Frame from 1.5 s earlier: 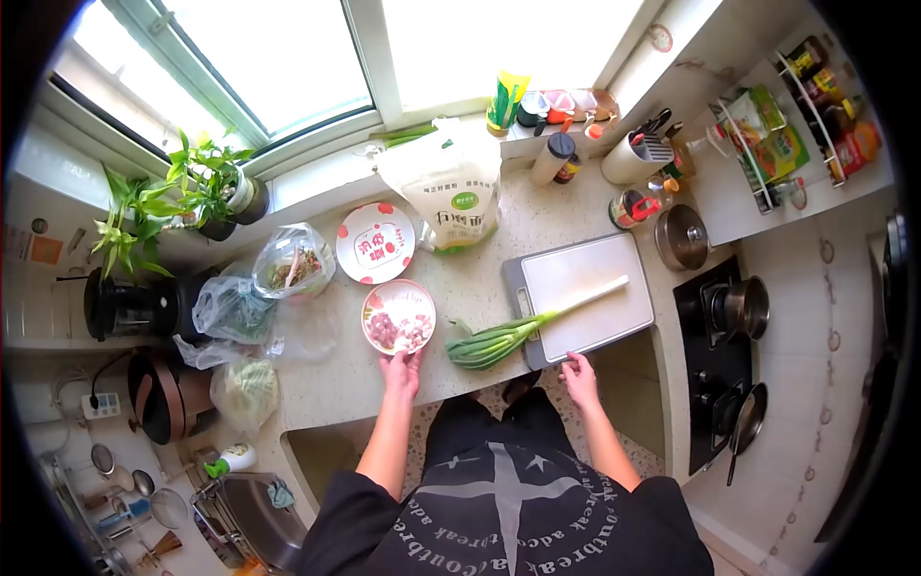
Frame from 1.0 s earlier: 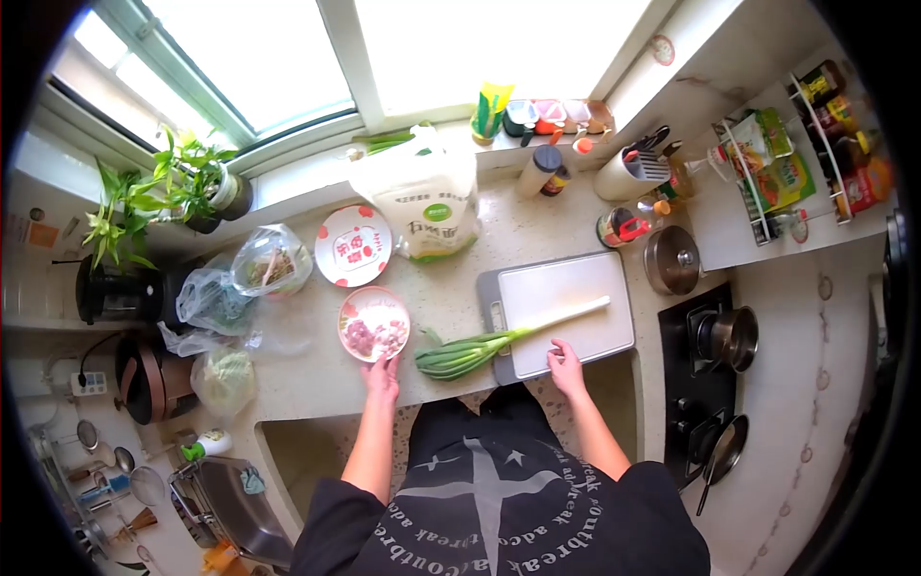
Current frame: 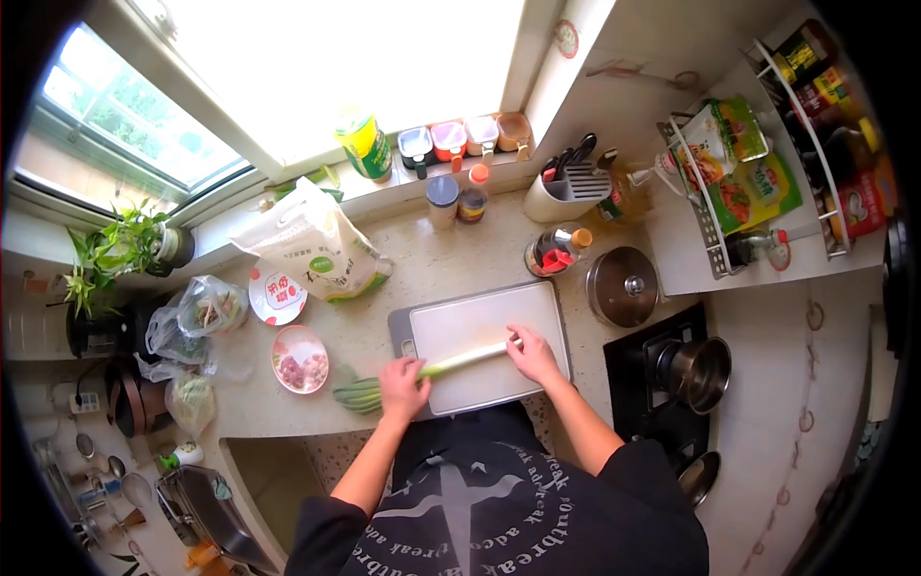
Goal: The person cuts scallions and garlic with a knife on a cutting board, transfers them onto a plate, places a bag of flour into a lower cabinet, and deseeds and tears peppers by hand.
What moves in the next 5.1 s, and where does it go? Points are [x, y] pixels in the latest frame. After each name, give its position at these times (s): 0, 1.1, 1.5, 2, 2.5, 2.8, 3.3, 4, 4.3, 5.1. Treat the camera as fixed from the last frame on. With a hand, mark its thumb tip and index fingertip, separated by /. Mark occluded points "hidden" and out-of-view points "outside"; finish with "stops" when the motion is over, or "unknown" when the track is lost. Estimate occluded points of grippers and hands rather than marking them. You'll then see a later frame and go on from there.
long green scallion: [427, 370] [404, 346] [395, 348] [393, 340] stops
cleaver with wooden handle: hidden hidden hidden outside outside outside outside outside outside [284, 564]
left hand: [425, 379]/[423, 362] [409, 349]/[416, 338] [391, 381]/[381, 365] [347, 508]/[341, 502] outside/[357, 574] outside outside outside outside outside/[327, 575]
right hand: [510, 344]/[511, 328] [492, 347]/[493, 323] [462, 353]/[456, 334] [361, 460]/[351, 461] [324, 556]/[319, 555] outside/[307, 573] outside outside/[276, 573] outside [318, 567]/[312, 570]

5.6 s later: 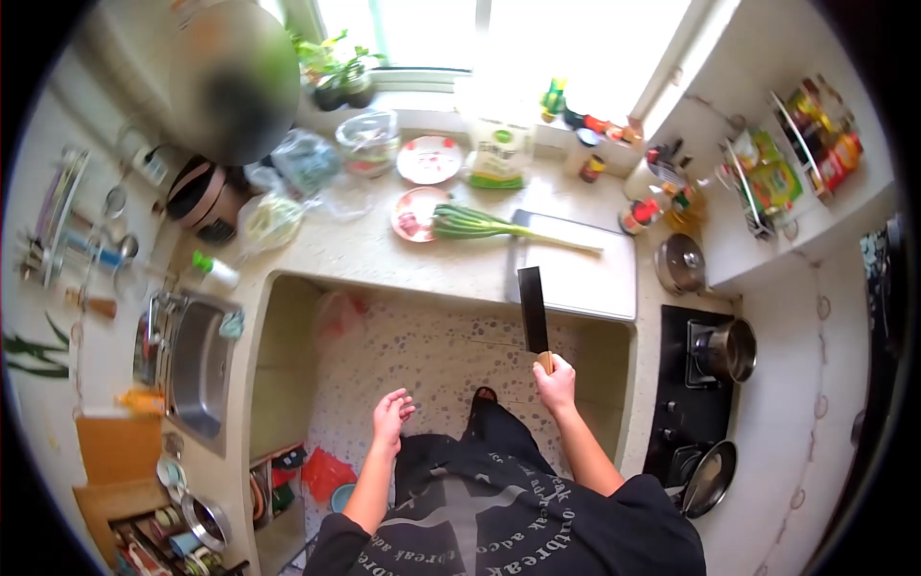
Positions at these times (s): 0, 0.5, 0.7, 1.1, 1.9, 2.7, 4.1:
long green scallion: [509, 229] [509, 229] [509, 229] [515, 241] [490, 275] [492, 288] [503, 249]
cleaver with wooden handle: [534, 317] [621, 309] [630, 291] [630, 265] [610, 238] [601, 243] [619, 222]
left hand: [399, 399]/[403, 390] [508, 318]/[505, 300] [541, 276]/[544, 257] [576, 248]/[586, 233] [543, 244]/[562, 232] [553, 244]/[552, 233] [595, 212]/[582, 228]
right hand: [536, 364]/[540, 366] [626, 341]/[613, 354] [635, 321]/[622, 333] [637, 294]/[626, 306] [627, 261]/[620, 274] [613, 266]/[617, 275] [601, 239]/[603, 230]

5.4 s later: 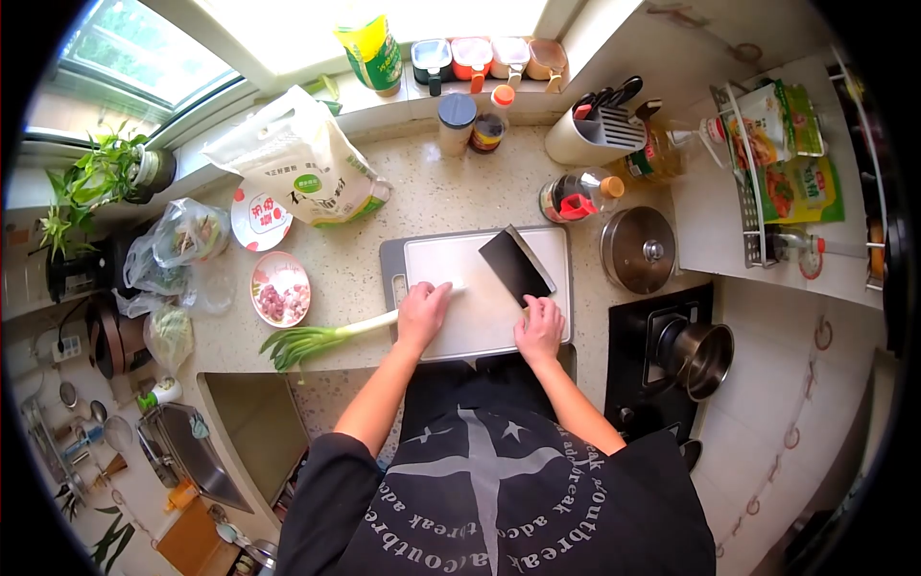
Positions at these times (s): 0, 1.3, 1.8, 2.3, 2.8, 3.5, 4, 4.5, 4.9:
long green scallion: [368, 324] [392, 341] [449, 286] [427, 341] [423, 352] [378, 350] [385, 338] stops
cleaver with wooden handle: [520, 269] [490, 301] [496, 300] [504, 297] [522, 288] [499, 297] [509, 290] [494, 299] [482, 290]
left hand: [446, 300]/[449, 288] [461, 278]/[453, 270] [460, 280]/[450, 282] [467, 298]/[470, 307] [469, 292]/[460, 287] [463, 288]/[446, 288] [463, 283]/[455, 273] stops
right hand: [522, 318]/[528, 301] [513, 338]/[517, 329] [521, 338]/[526, 328] [529, 337]/[533, 328] [543, 332]/[546, 325] [525, 332]/[529, 323] [533, 327]/[537, 319] [521, 334]/[526, 325] [506, 328]/[514, 322]

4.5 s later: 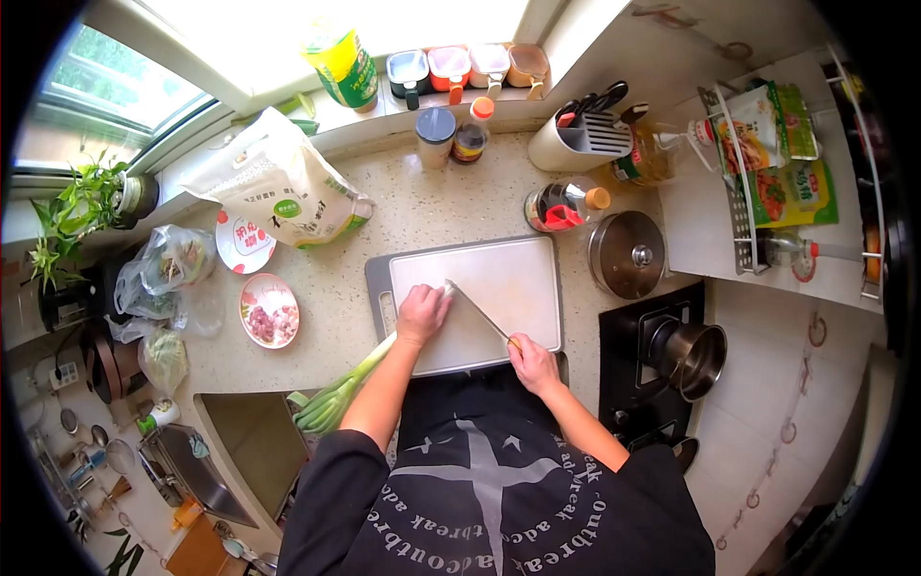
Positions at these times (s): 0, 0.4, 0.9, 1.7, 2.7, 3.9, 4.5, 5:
cleaver with wooden handle: [482, 314] [470, 305] [504, 319] [496, 303] [464, 323] [462, 316] [468, 324] [465, 328]
right hand: [510, 347]/[514, 338] [495, 342]/[503, 335] [531, 353]/[535, 343] [516, 344]/[523, 335] [488, 362]/[495, 354] [483, 356]/[492, 349] [490, 363]/[496, 357] [484, 366]/[493, 360]

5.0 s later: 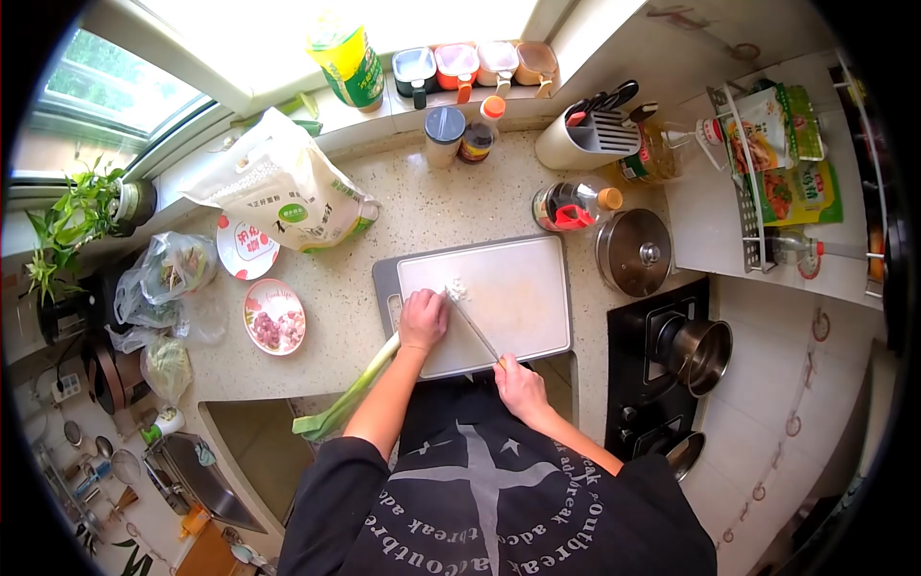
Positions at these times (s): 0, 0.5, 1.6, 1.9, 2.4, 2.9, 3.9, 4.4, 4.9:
long green scallion: [374, 366] [374, 365] [379, 362] [374, 367] [366, 388] [387, 396] [245, 308] [126, 198] [185, 150]
cleaver with wooden handle: [476, 330] [469, 318] [511, 304] stops
white and green flour bag: [285, 187] [285, 187] [285, 187] [285, 187] [285, 187] [285, 187] [285, 187] [294, 187] [305, 191]
left hand: [444, 303]/[443, 299] [444, 304]/[441, 301] [439, 302]/[433, 285] [433, 308]/[425, 290] [431, 329]/[422, 310] [512, 369]/[510, 335] [222, 353]/[203, 333] [111, 229]/[102, 206] [170, 171]/[171, 147]
right hand: [496, 368]/[504, 361] [490, 358]/[499, 352] [527, 351]/[542, 339] [528, 346]/[544, 333] [525, 343]/[539, 328] [415, 383]/[412, 365] [296, 341]/[284, 293] [203, 207]/[198, 199] [238, 233]/[230, 228]

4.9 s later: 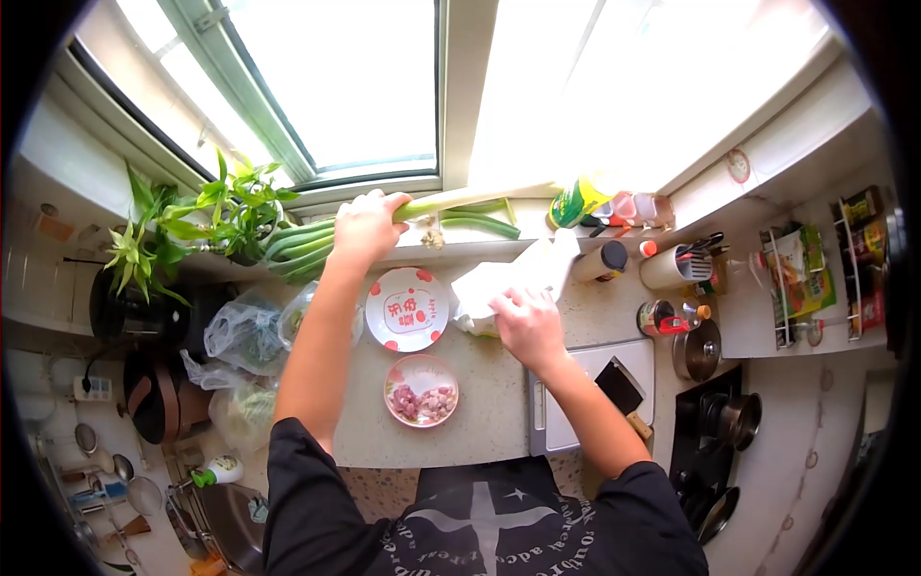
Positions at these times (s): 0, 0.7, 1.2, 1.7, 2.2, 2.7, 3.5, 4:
small beige ginger piece: [433, 236] [433, 236] [433, 236] [428, 237] [415, 248] [502, 413] [570, 403] [569, 401]
left hand: [405, 227]/[406, 202] [421, 213]/[425, 191] [410, 223]/[413, 201] [437, 240]/[423, 232] [425, 254]/[413, 236] [510, 421]/[499, 401] [570, 409]/[572, 398] [570, 407]/[569, 396]
right hand: [502, 312]/[497, 307] [495, 323]/[489, 311] [486, 343]/[483, 317] [506, 386]/[509, 362] [553, 436]/[560, 417] [612, 427]/[618, 417] [613, 368]/[615, 364] [595, 378]/[594, 374]

